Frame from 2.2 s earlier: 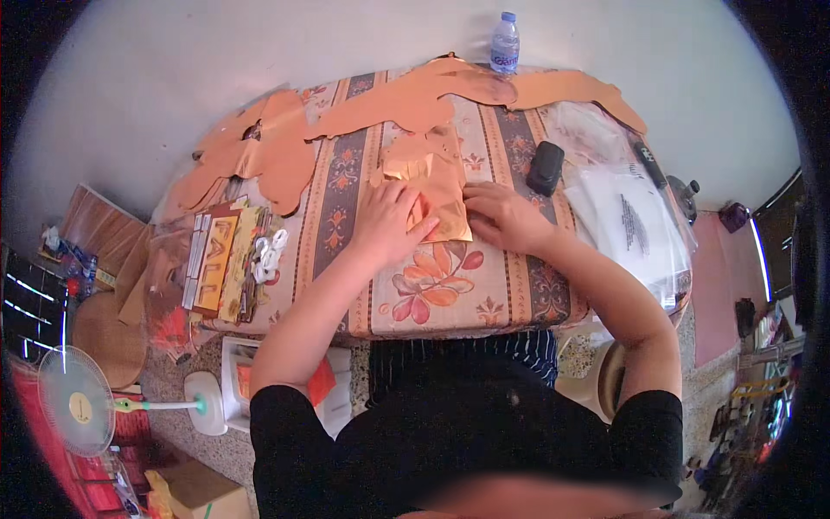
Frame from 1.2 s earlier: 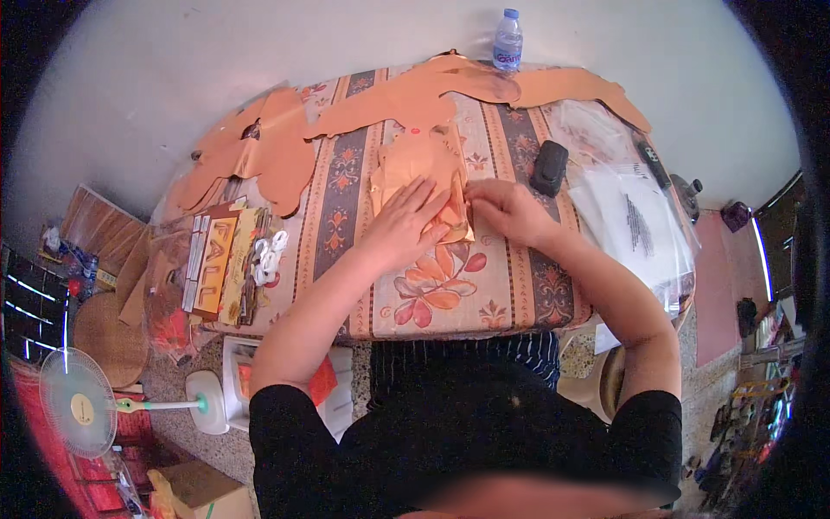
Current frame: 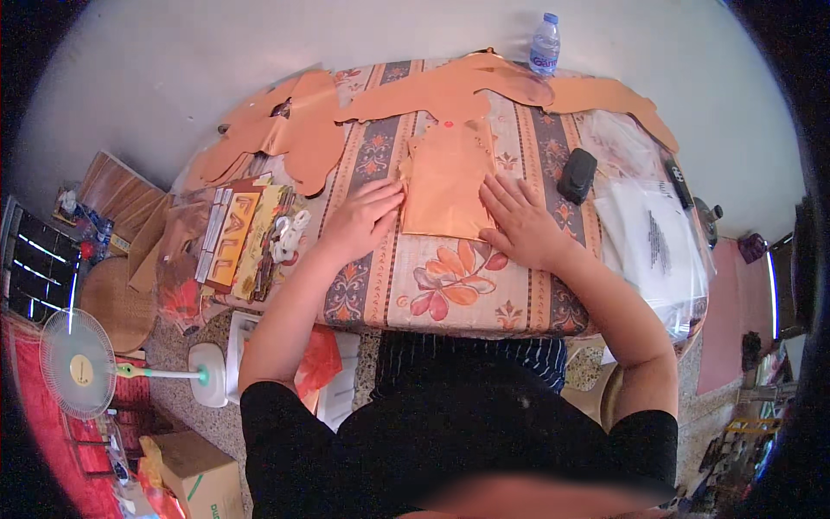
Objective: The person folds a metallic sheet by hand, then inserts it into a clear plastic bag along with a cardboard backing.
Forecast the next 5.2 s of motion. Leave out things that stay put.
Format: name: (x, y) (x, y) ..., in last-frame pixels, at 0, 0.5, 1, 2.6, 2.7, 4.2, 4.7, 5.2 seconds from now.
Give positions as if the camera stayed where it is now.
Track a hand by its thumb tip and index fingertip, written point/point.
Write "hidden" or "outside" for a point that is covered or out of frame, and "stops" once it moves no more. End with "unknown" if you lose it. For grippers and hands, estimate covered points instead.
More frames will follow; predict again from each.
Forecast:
gold metallic foil sheet: (446, 180) (448, 180) (450, 178) (444, 181) (445, 180) (451, 221) stops
left hand: (390, 213)/(400, 195) (399, 209)/(417, 197) (421, 203)/(412, 158) (416, 173)/(405, 168) (416, 173)/(406, 169) (414, 220)/(413, 220) (416, 207)/(409, 185) (440, 250)/(446, 211)

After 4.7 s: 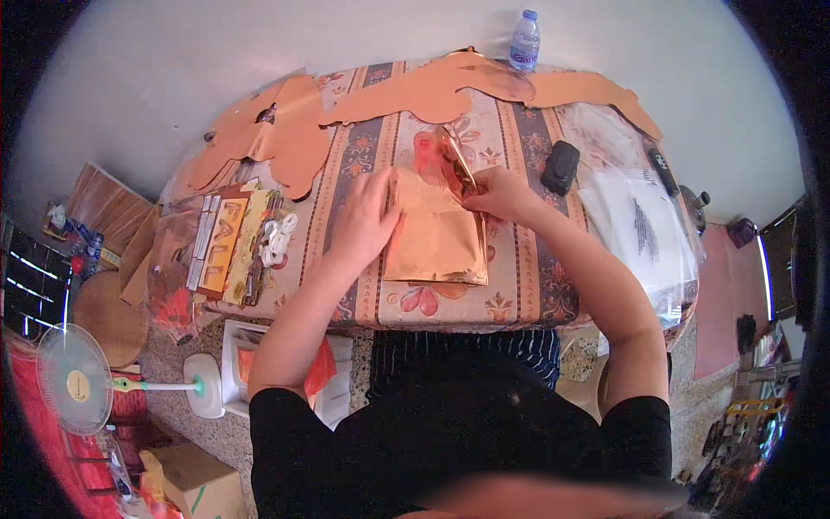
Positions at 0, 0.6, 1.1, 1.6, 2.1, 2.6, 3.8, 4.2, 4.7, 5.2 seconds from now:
left hand: (402, 206)/(394, 184) (427, 247)/(431, 208) (427, 246)/(429, 209) unknown
right hand: (463, 205)/(466, 202) (498, 211)/(496, 197) (488, 261)/(482, 230) (479, 284)/(470, 242) (485, 270)/(478, 236) (472, 288)/(455, 242) (477, 282)/(466, 233) (482, 276)/(475, 228) (480, 282)/(471, 235) (481, 285)/(471, 247)

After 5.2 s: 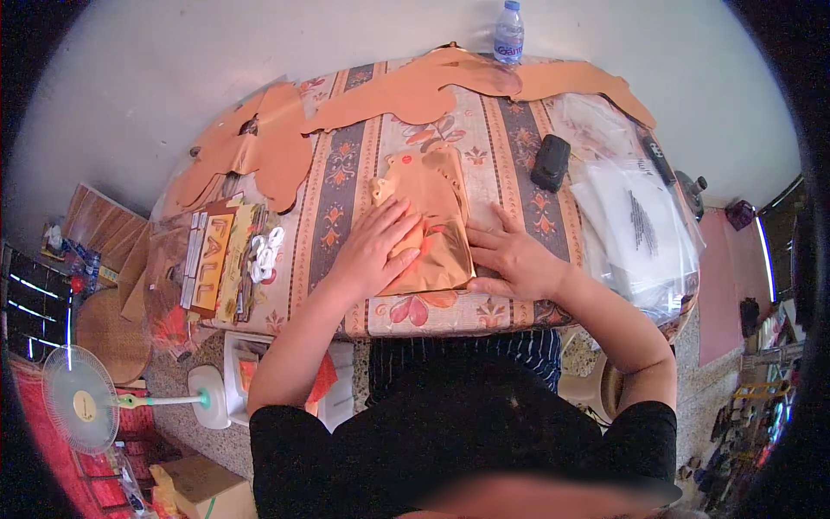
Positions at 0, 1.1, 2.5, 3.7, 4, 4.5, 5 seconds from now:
left hand: (410, 251)/(413, 212) (412, 251)/(416, 227) (425, 240)/(424, 233) unknown

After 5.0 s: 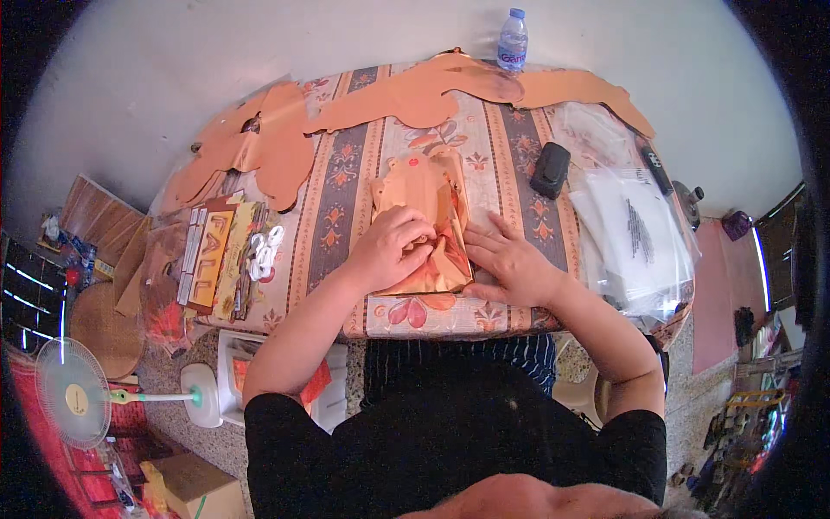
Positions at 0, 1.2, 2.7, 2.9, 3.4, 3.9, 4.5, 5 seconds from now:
left hand: (427, 248)/(427, 237) (425, 249)/(426, 235) (431, 246)/(447, 221) (431, 246)/(438, 213) (408, 227)/(410, 194) (383, 265)/(385, 241) (362, 253)/(370, 236) (370, 250)/(381, 234)
right hand: (468, 292)/(459, 245) (469, 293)/(462, 246) (475, 245)/(459, 211) (460, 275)/(444, 226) (462, 283)/(453, 225) stops

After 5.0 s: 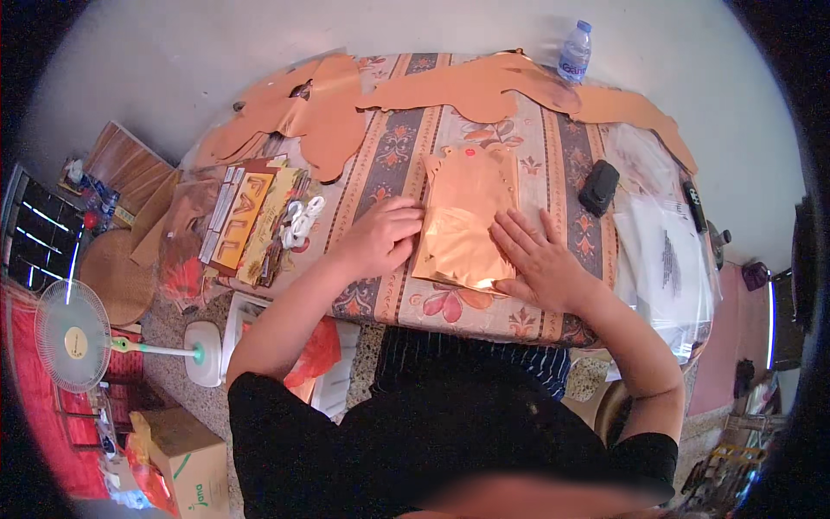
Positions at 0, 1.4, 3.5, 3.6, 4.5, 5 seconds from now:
gold metallic foil sheet: (467, 218) (467, 214) (475, 242) (474, 244) (478, 277) (478, 281)
left hand: (411, 236)/(425, 222) (429, 193)/(424, 192) (436, 222)/(434, 206) (435, 223)/(434, 208) (453, 293)/(468, 260) (456, 303)/(461, 277)

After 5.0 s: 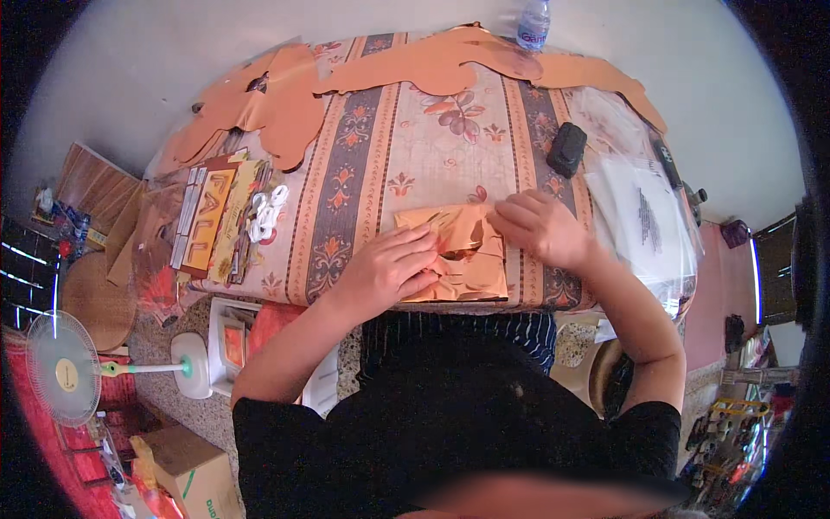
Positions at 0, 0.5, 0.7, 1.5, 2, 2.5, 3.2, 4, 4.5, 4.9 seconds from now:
left hand: (432, 278)/(434, 251) (430, 277)/(431, 255) (432, 276)/(430, 257) (426, 295)/(429, 259) (417, 291)/(425, 266) (383, 243)/(387, 231) (393, 235)/(391, 229) (402, 234)/(393, 229) (403, 239)/(390, 233) (404, 239)/(405, 221)
right hand: (515, 237)/(495, 214) (476, 236)/(462, 200) (460, 254)/(455, 201) (443, 251)/(442, 199) (450, 261)/(454, 203) stops

